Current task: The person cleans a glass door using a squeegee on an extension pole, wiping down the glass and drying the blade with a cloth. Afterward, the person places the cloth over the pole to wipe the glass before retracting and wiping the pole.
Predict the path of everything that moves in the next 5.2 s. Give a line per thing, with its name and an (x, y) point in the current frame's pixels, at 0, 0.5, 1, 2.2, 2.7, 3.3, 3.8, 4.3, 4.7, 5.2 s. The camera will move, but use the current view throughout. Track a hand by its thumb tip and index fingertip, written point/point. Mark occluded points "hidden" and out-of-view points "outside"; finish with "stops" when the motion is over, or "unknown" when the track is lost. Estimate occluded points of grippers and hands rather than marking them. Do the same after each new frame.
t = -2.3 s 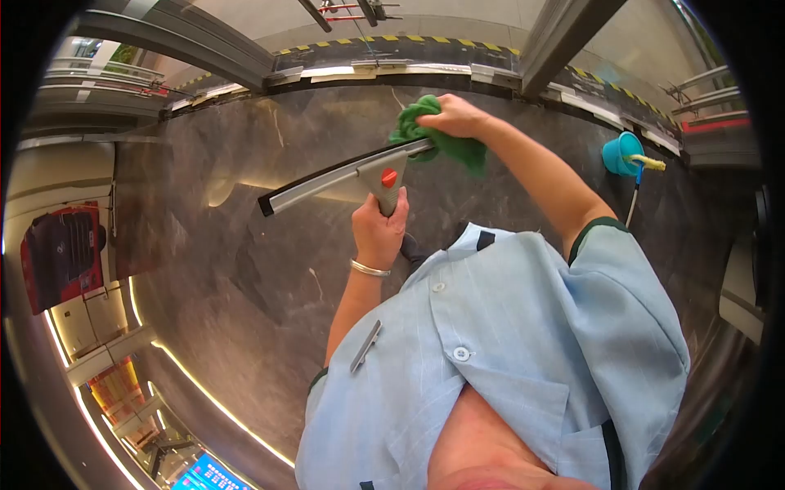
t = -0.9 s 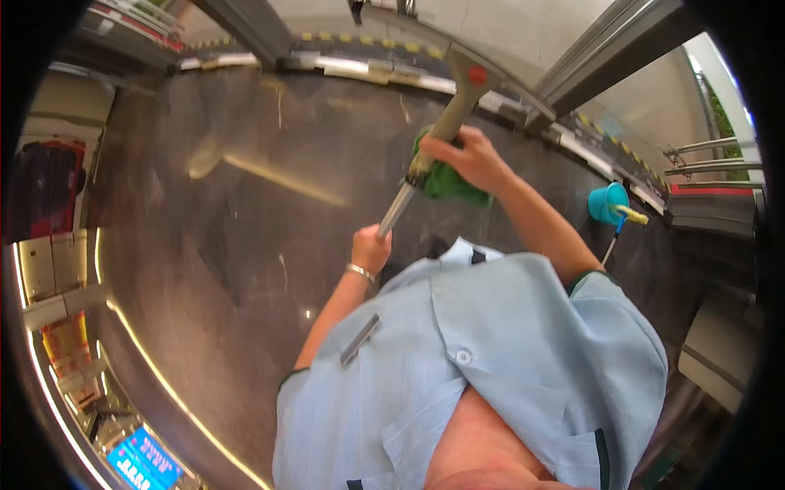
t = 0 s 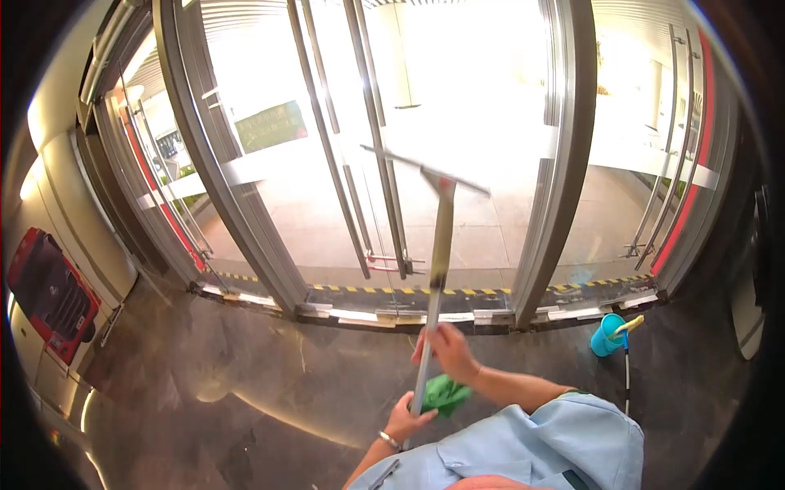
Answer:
squeegee on extension pole: (438, 276) (415, 228) (361, 169) (349, 127) (357, 170) (365, 173) (356, 175) (439, 177) (420, 150) (399, 132)
green cloth: (444, 394) (347, 452) (401, 333) (384, 263) (386, 351) (380, 391) (375, 418) (392, 369) (407, 324) (417, 255)
left hand: (435, 412)/(424, 399) (384, 426)/(373, 423) (385, 303)/(380, 315) (374, 232)/(375, 246) (381, 325)/(382, 334) (383, 404)/(384, 413) (370, 408)/(367, 417) (367, 400)/(359, 402) (403, 322)/(395, 321) (412, 234)/(410, 246)
right hand: (427, 331)/(423, 338) outside/(420, 19) (340, 93)/(355, 69) (334, 26)/(343, 11) (340, 112)/(356, 90) (343, 219)/(359, 193) (332, 222)/(349, 196) (425, 98)/(423, 99) (414, 94)/(413, 94) (390, 77)/(391, 82)

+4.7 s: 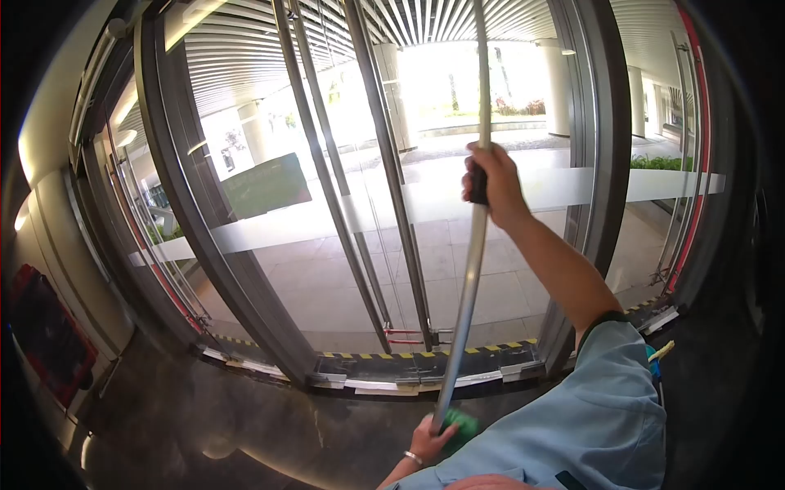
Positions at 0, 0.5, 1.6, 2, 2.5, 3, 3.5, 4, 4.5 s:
squeegee on extension pole: (477, 227) (439, 198) (440, 219) (445, 233) (451, 272) (447, 296) (447, 359) (446, 413) (452, 423)
green cloth: (459, 429) (467, 352) (464, 378) (470, 388) (472, 416) (459, 462) outside outside outside
left hand: (455, 429)/(443, 425) (460, 328)/(455, 339) (454, 348)/(450, 364) (460, 359)/(457, 373) (465, 392)/(461, 405) (452, 449)/(446, 457) outside outside outside
right hand: (475, 149)/(468, 147) (424, 122)/(425, 129) (425, 148)/(426, 155) (431, 167)/(433, 174) (436, 220)/(438, 226) (431, 320)/(433, 322) (425, 408)/(425, 409) (424, 441)/(425, 443) (432, 453)/(435, 455)

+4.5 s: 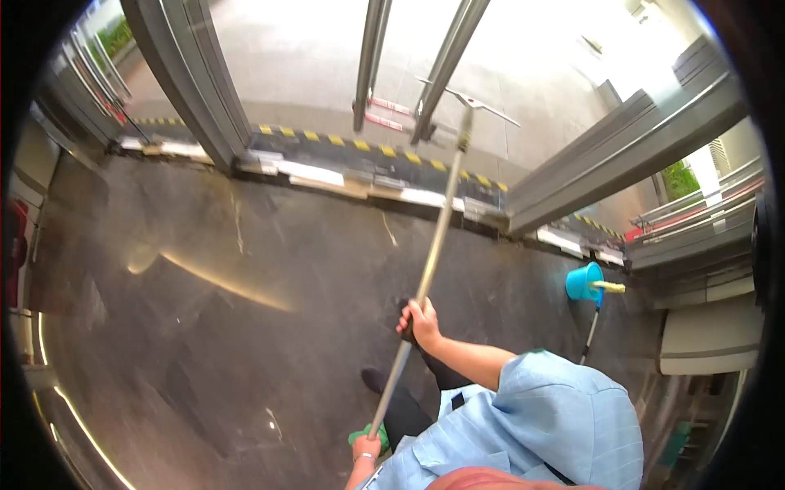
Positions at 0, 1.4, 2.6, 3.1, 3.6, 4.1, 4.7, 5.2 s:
squeegee on extension pole: (433, 257) (347, 35) (523, 215) (423, 255) (567, 68) (586, 12) (620, 14) (640, 3)
green cloth: (372, 436) (504, 212) hidden (520, 145) (571, 157) (631, 177) (560, 271) (516, 228)
left hand: (378, 434)/(372, 439) (382, 395)/(365, 389) (526, 294)/(497, 287) (430, 371)/(385, 380) (656, 214)/(602, 150) (427, 349)/(403, 344) (555, 239)/(551, 204) (530, 177)/(506, 179)
right hand: (411, 302)/(413, 305) (527, 206)/(488, 194) unknown

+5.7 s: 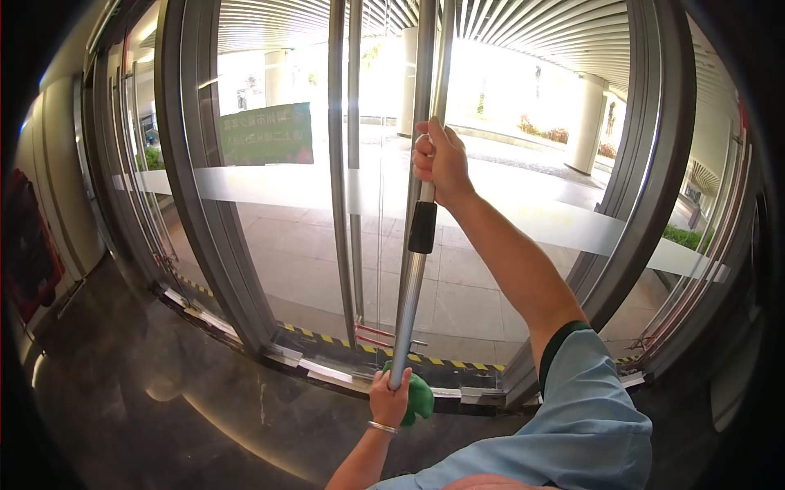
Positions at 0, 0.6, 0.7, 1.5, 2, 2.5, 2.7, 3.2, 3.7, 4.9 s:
squeegee on extension pole: (423, 224) (421, 233) (419, 240) (423, 235) (430, 232) (423, 310) (422, 331) (418, 377) (408, 421) (445, 417)
green cloth: (416, 397) (416, 406) (413, 411) (410, 410) (398, 456) (388, 484) outside outside outside outside
left hand: (409, 371)/(399, 381) (406, 371)/(404, 381) (403, 374)/(401, 384) (403, 373)/(400, 383) (394, 426)/(392, 432) (385, 463)/(378, 469) (383, 473)/(377, 479) outside outside outside
right hand: (434, 119)/(421, 129) (424, 138)/(420, 152) (424, 143)/(419, 157) (429, 141)/(427, 156) (412, 240)/(411, 254) (400, 330)/(399, 338) (398, 354)/(396, 362) (391, 399)/(389, 404) (385, 434)/(384, 439) outside/(356, 468)

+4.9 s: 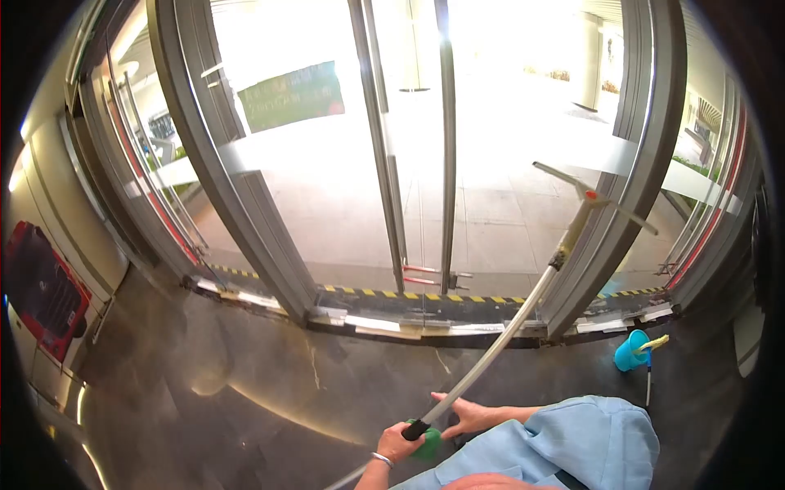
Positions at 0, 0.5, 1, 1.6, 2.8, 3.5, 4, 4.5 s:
squeegee on extension pole: (509, 331) (514, 184) (319, 137) (286, 128) (517, 268) (512, 334) (485, 360) (506, 365)
green cloth: (427, 443) (470, 310) (453, 63) (410, 46) (502, 311) (561, 251) (505, 292) (542, 238)
left hand: (427, 437)/(417, 430) (417, 334)/(405, 329) (321, 285)/(315, 287) (304, 267)/(299, 271) (442, 311)/(442, 276) (510, 347)/(503, 339) (489, 363)/(485, 354) (491, 378)/(490, 370)
right hand: (443, 434)/(435, 398) (479, 292)/(472, 293) (462, 62)/(471, 47) (391, 51)/(392, 41) (499, 283)/(496, 275) (549, 279)/(546, 275) (502, 301)/(505, 290) (561, 233)/(556, 235)

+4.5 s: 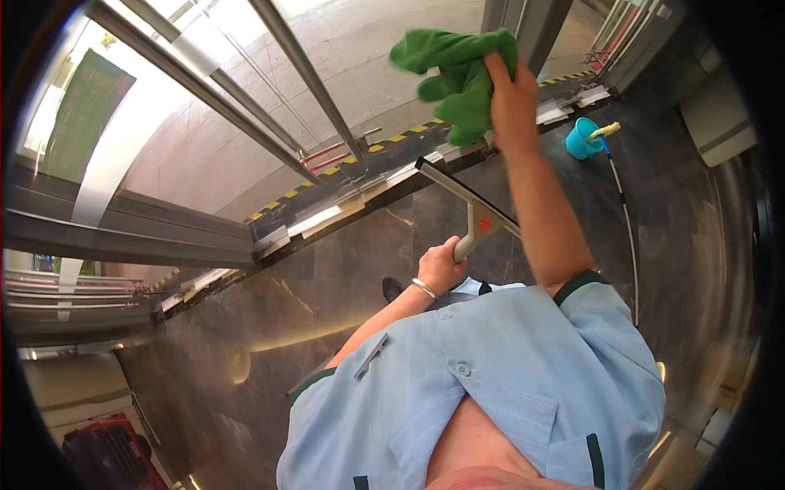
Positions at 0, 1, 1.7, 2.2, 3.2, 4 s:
squeegee on extension pole: (472, 233) (440, 199) (404, 172) (408, 171) (462, 210) (456, 219)
green cloth: (456, 76) (452, 247) (467, 226) (484, 225) (485, 172) (542, 150)
left hand: (462, 254)/(457, 246) (437, 232)/(439, 214) (411, 199)/(406, 193) (415, 196)/(411, 191) (463, 221)/(457, 235) (456, 233)/(447, 247)
right hand: (485, 63)/(475, 65) (468, 250)/(456, 237) (514, 230)/(518, 228) (531, 219)/(520, 214) (532, 166)/(527, 154) (541, 109)/(543, 116)

